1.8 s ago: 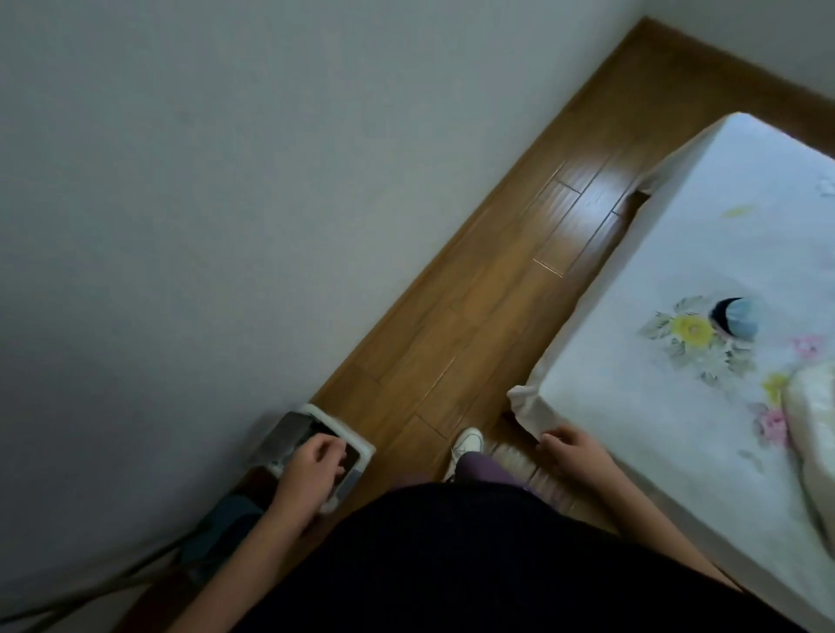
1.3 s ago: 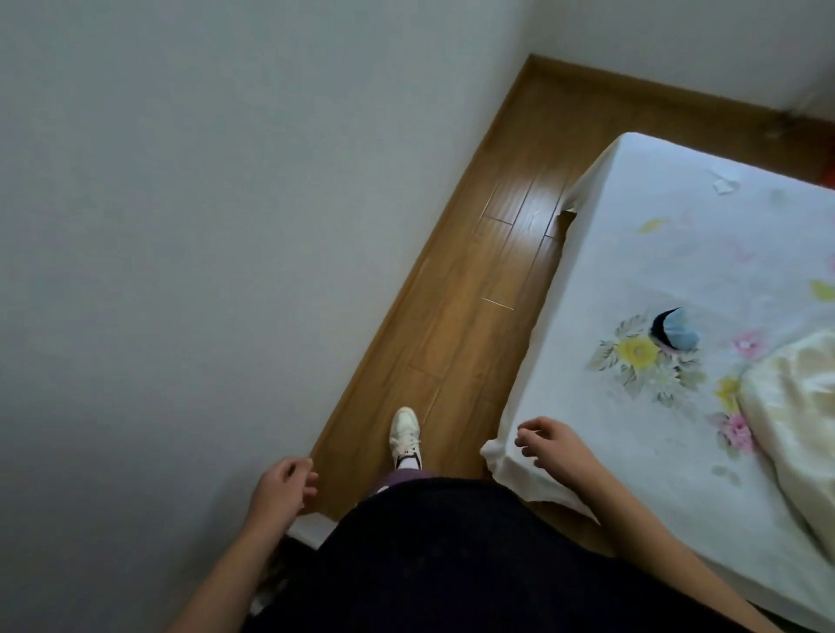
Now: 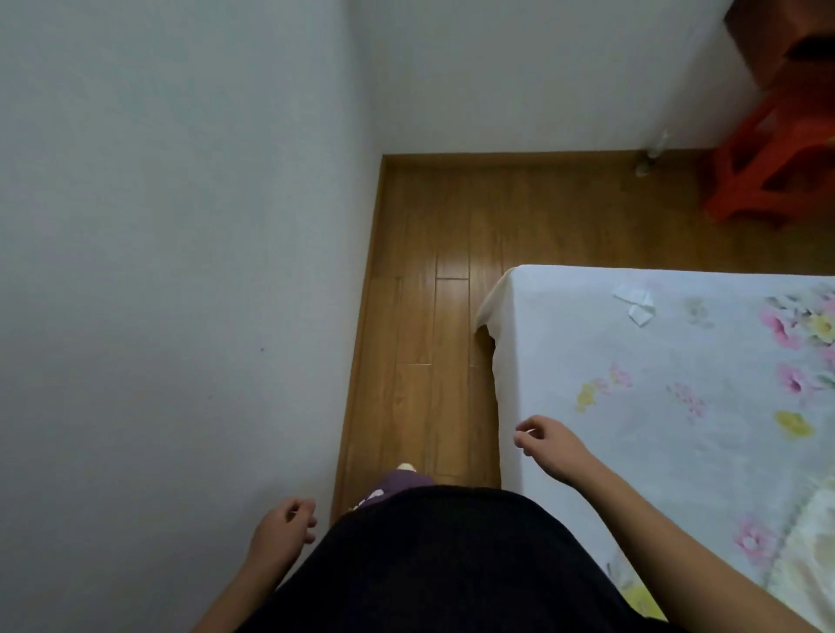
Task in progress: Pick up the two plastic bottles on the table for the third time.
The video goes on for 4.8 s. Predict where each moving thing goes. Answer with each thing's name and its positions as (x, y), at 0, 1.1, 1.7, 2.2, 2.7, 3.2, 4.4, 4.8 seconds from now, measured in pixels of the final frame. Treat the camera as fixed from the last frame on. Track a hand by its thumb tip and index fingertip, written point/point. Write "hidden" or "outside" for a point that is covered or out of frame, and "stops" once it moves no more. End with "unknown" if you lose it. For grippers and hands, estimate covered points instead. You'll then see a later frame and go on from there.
left hand: (309, 508)/(315, 519) (369, 194)/(371, 205) (429, 105)/(426, 113) (562, 63)/(551, 69) (658, 66)/(649, 69) (792, 69)/(783, 74) outside outside
right hand: (514, 434)/(514, 433) (534, 209)/(530, 215) (573, 125)/(568, 129) (612, 174)/(603, 183) (750, 125)/(741, 128) (825, 166)/(814, 167) outside outside

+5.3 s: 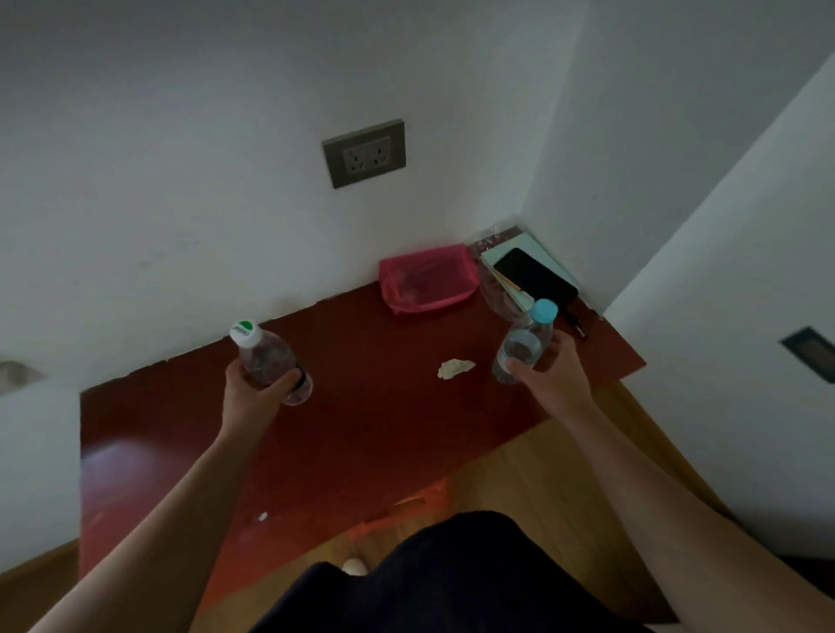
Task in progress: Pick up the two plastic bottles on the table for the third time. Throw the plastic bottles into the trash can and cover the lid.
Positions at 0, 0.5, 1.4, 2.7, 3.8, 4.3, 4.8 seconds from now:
clear plastic bottle with white cap and green label: (273, 364) (273, 377) outside outside hidden hidden hidden
clear plastic bottle with blue cap and pale blue label: (523, 343) (510, 333) outside outside hidden hidden hidden
left hand: (298, 373)/(255, 359) (306, 373)/(272, 368) outside outside unknown
right hand: (504, 361)/(545, 332) (500, 347)/(521, 315) outside outside unknown

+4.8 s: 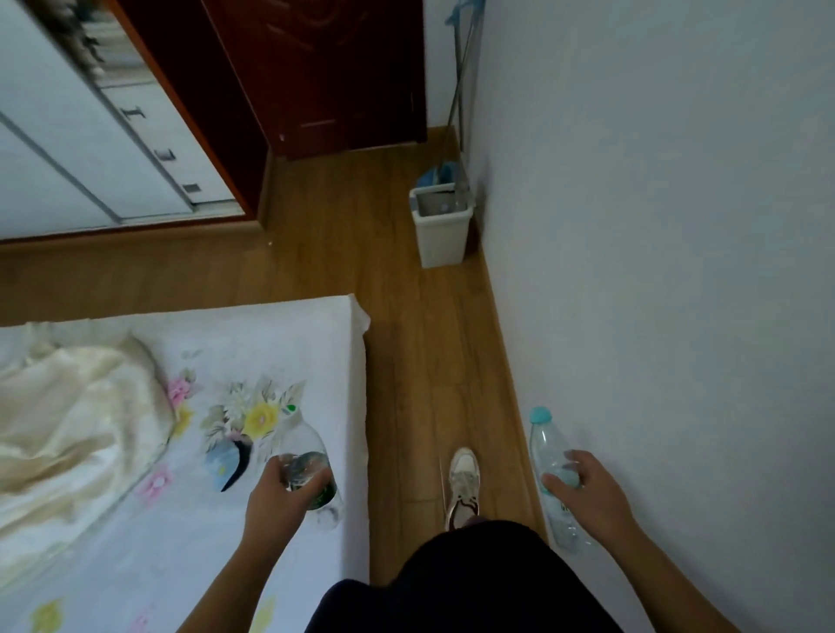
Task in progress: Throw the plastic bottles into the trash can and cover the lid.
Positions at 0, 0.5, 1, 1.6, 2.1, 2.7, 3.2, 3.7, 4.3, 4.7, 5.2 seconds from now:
clear plastic bottle with white cap and green label: (307, 465) (282, 396) (294, 262) (298, 186) (296, 127) (374, 91) (412, 94) (425, 111) (420, 162) (422, 185) (440, 206)
clear plastic bottle with blue cap and pale blue label: (557, 478) (453, 272) (455, 205) (415, 120) (400, 83) (411, 90) (416, 105) (399, 107) (408, 166) (393, 193) (405, 198)
left hand: (331, 470)/(304, 466) (302, 365)/(281, 373) (305, 225)/(288, 230) (310, 141)/(295, 149) (304, 84)/(295, 100) (367, 57)/(370, 57) (407, 51)/(413, 53) (420, 71)/(430, 75) (417, 133)/(428, 137) (418, 160)/(430, 160) (433, 184)/(444, 181)
right hand: (542, 478)/(560, 458) (438, 271)/(448, 261) (445, 208)/(455, 199) (407, 121)/(415, 118) (391, 81)/(405, 85) (403, 85)/(422, 97) (411, 98)/(429, 114) (397, 100)/(406, 119) (410, 159)/(414, 177) (396, 187)/(400, 203) (407, 192)/(411, 207)

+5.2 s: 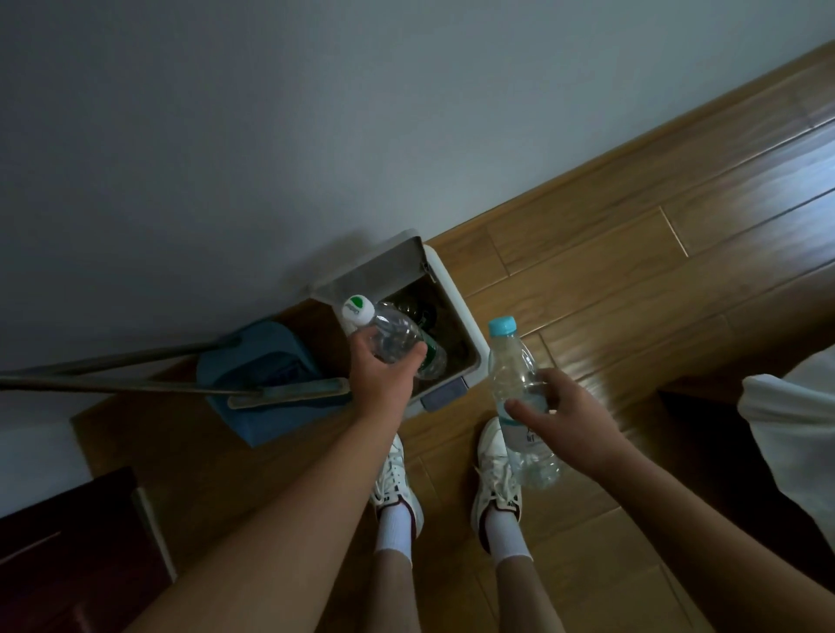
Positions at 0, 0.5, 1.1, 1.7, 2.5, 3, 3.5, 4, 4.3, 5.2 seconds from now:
clear plastic bottle with white cap and green label: (395, 337) (412, 344) (397, 321) stops
clear plastic bottle with blue cap and pale blue label: (522, 403) (511, 395) (443, 352) (415, 345) (394, 359) (394, 359) (386, 346) (376, 336) (384, 350) (405, 324)
left hand: (422, 346)/(383, 324) (423, 345)/(404, 348) (337, 407)/(346, 410) (309, 413)/(315, 426) (310, 407)/(316, 414) (302, 415)/(304, 429) (296, 437)/(294, 442) (310, 416)/(315, 419) (303, 427)/(305, 425) (300, 443)/(302, 447)
right hand: (506, 402)/(525, 379) (496, 394)/(514, 367) (430, 362)/(448, 327) (413, 367)/(422, 327) (419, 343)/(421, 327) (365, 342)/(375, 326) (356, 346)/(386, 332) (356, 340)/(374, 322) (363, 352)/(380, 327) (396, 337)/(415, 309)

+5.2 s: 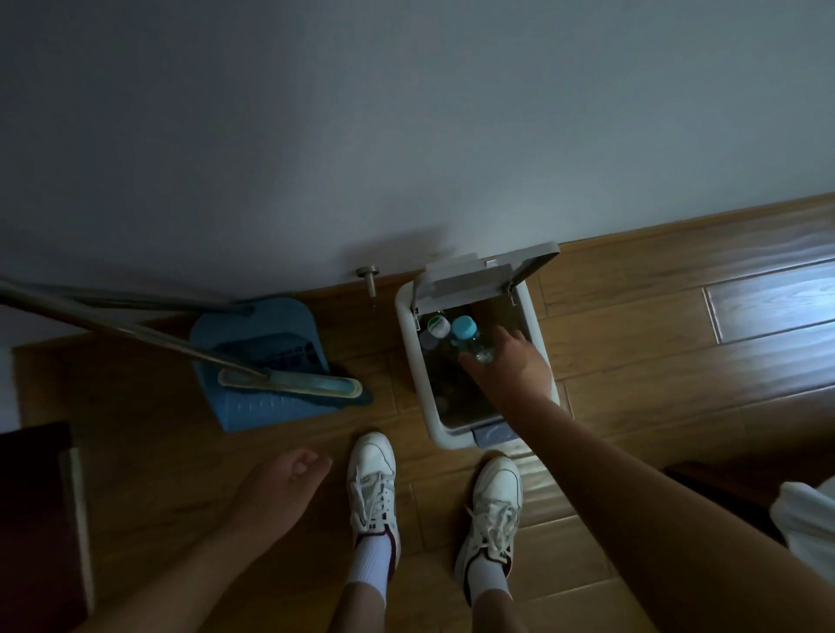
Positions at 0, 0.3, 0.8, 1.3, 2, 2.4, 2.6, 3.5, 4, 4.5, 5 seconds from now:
clear plastic bottle with blue cap and pale blue label: (476, 345) (483, 353) (481, 391) (491, 410) hidden hidden hidden (451, 375) (475, 378) (461, 377) (495, 403)
gray hinged trash can lid: (481, 277) (481, 277) (481, 277) (472, 287) (476, 351) (479, 354) (482, 357) (477, 274) (477, 274) (477, 274) (478, 291)
left hand: (329, 454)/(326, 457) (333, 474)/(328, 482) (369, 495)/(374, 512) (362, 533)/(366, 546) (342, 545)/(344, 559) (352, 534)/(351, 541) (350, 530)/(348, 543) (343, 499)/(346, 512) (362, 478)/(362, 485) (363, 479)/(360, 485) (374, 486)/(373, 501)
right hand: (462, 356)/(485, 330) (472, 364)/(490, 326) (487, 396)/(483, 363) (508, 300)/(501, 261) (497, 466)/(488, 408) (496, 470)/(480, 411) (502, 461)/(485, 428) (444, 387)/(444, 346) (466, 379)/(470, 348) (466, 387)/(472, 350) (502, 294)/(492, 243)

